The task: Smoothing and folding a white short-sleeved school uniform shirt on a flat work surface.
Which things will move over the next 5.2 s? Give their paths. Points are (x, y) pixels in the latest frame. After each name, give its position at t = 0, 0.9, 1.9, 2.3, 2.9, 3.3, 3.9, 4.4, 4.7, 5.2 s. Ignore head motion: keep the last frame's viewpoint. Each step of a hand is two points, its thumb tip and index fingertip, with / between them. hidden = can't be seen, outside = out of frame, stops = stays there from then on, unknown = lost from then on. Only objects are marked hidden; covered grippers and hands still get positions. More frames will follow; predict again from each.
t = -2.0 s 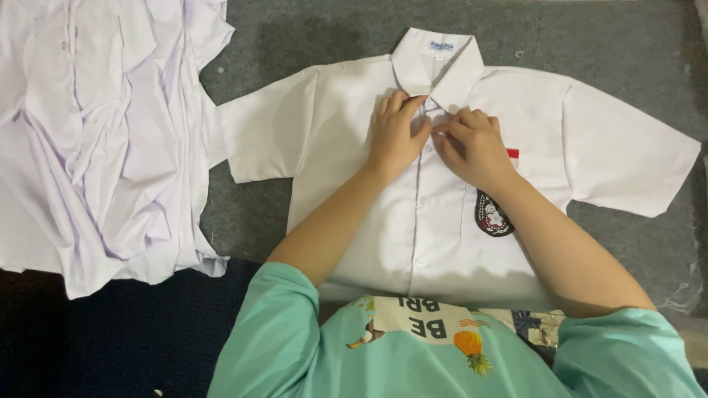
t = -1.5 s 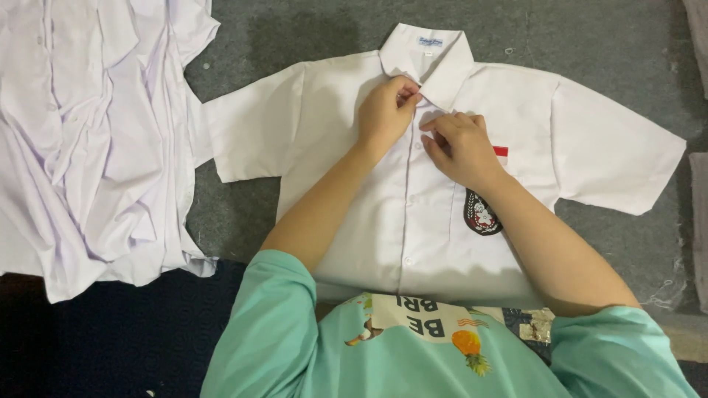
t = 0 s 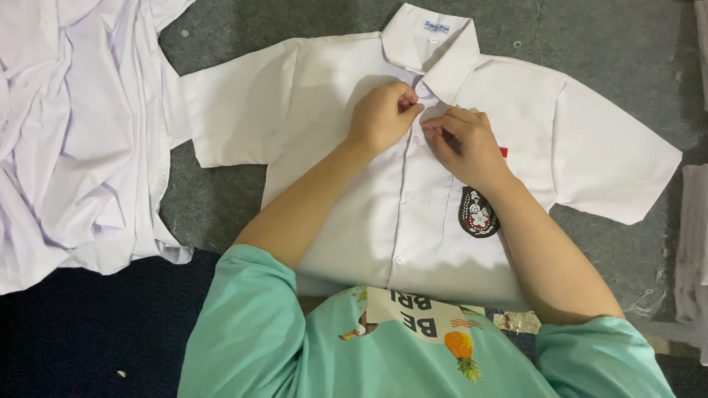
left hand: (419, 110)/(414, 103) (421, 100)/(417, 88) (448, 148)/(444, 102) (451, 115)/(444, 79) (391, 66)/(375, 34) (383, 72)/(371, 50) (389, 83)/(386, 45) (366, 76)/(350, 36) (349, 49)/(354, 36) (372, 34)/(382, 37)
right hand: (431, 132)/(422, 129) (444, 123)/(433, 123) (471, 114)/(461, 95) (518, 81)/(553, 55) (474, 88)/(480, 63) (492, 102)/(485, 79) (469, 94)/(466, 64) (511, 99)/(538, 71) (515, 90)/(540, 75) (510, 85)/(524, 65)

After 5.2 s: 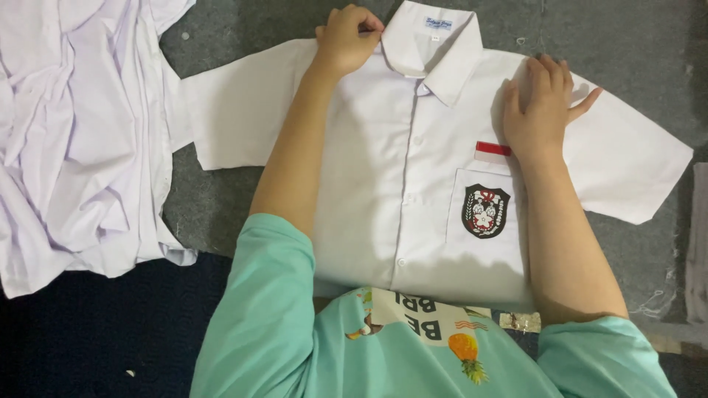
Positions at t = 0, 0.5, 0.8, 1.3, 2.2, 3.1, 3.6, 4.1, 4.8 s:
left hand: (373, 33)/(383, 36) (379, 34)/(386, 39) (389, 28)/(395, 30) (380, 20)/(379, 45) (382, 25)/(388, 32) (380, 23)/(383, 37) (376, 17)/(385, 32) (411, 51)/outside (384, 28)/(399, 10)
right hand: (514, 83)/(528, 63) (512, 77)/(507, 45) (486, 57)/(479, 48) (494, 45)/(485, 34) (494, 48)/(487, 48) (501, 42)/(484, 52) (505, 41)/(487, 44) (484, 46)/(479, 48) (498, 40)/(487, 47)

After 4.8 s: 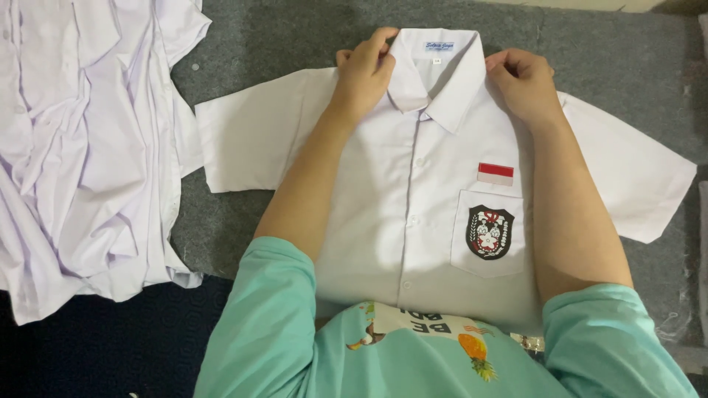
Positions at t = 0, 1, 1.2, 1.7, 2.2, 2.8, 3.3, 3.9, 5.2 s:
left hand: (385, 56)/(399, 39) (331, 62)/(329, 71) (338, 61)/(335, 70) (298, 73)/(293, 81) (316, 65)/(317, 72) (332, 60)/(334, 63) (342, 49)/(342, 43) (468, 132)/(470, 90) (469, 120)/(471, 92)
right hand: (495, 65)/(485, 72) (498, 58)/(509, 77) (499, 61)/(504, 72) (500, 59)/(506, 70) (503, 57)/(507, 73) (492, 67)/(502, 77) (492, 66)/(504, 73) (572, 90)/(585, 103) (636, 193)/(671, 171)

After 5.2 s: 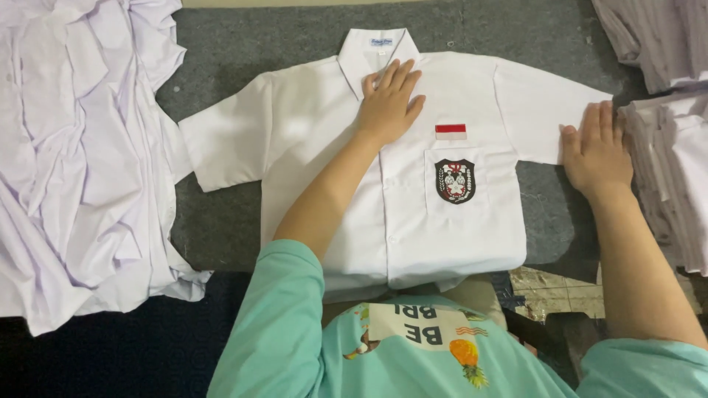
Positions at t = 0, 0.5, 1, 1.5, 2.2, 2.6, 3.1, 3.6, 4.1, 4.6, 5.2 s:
left hand: (421, 96)/(418, 74) (393, 223)/(389, 183) (283, 244)/(256, 218) (316, 257)/(293, 228) (277, 255)/(256, 251) (279, 261)/(274, 277) (279, 270)/(279, 275) (302, 307)/(304, 277) (300, 324)/(302, 303) (279, 291)/(276, 289) (302, 100)/(280, 77)
right hand: (570, 126)/(595, 106) (420, 207)/(428, 168) (487, 184)/(518, 156) (411, 326)/(398, 296) (422, 247)/(415, 230) (422, 258)/(411, 233) (426, 241)/(422, 206) (527, 241)/(538, 232) (507, 255)/(528, 255) (534, 257)/(539, 265) (512, 265)/(507, 272)

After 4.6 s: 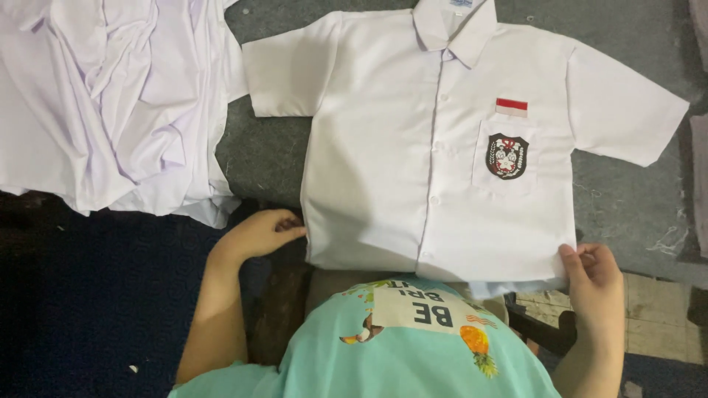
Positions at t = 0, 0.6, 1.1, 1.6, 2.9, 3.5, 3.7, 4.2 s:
white short-sleeved school shirt with badge: (438, 151) (439, 154) (425, 152) (401, 139) (448, 103) (446, 68) (447, 67) (452, 77)
left hand: (306, 231)/(301, 232) (367, 50)/(349, 23) (328, 22)/(305, 34) (219, 63)/(196, 62) outside (260, 117)/(234, 140) (278, 145)/(270, 145) (277, 166)/(247, 142)
right hand: (568, 248)/(572, 258) (546, 250)/(536, 260) (555, 239)/(553, 261) (550, 136)/(557, 152) (662, 20)/(684, 38) (577, 183)/(591, 216) (554, 191)/(571, 217) (619, 192)/(632, 187)

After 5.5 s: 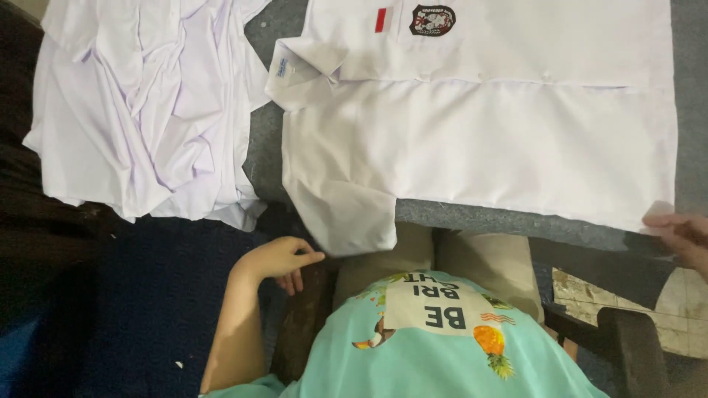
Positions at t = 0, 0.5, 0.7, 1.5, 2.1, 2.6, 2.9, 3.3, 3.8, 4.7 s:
left hand: (323, 256)/(315, 265) (405, 141)/(392, 112) (394, 125)/(373, 105) (336, 125)/(313, 107) (407, 126)/(390, 99) (343, 118)/(326, 99) (328, 123)/(308, 107) (294, 144)/(274, 138) (278, 148)/(272, 160) (331, 79)/(316, 71)
right hand: (658, 235)/(648, 221) (481, 161)/(485, 135) (475, 141)/(486, 114) (635, 146)/(681, 131) (456, 143)/(467, 112) (616, 126)/(639, 100) (644, 129)/(677, 109) (678, 176)/(693, 196) (676, 182)/(688, 207) (681, 47)/(674, 62)

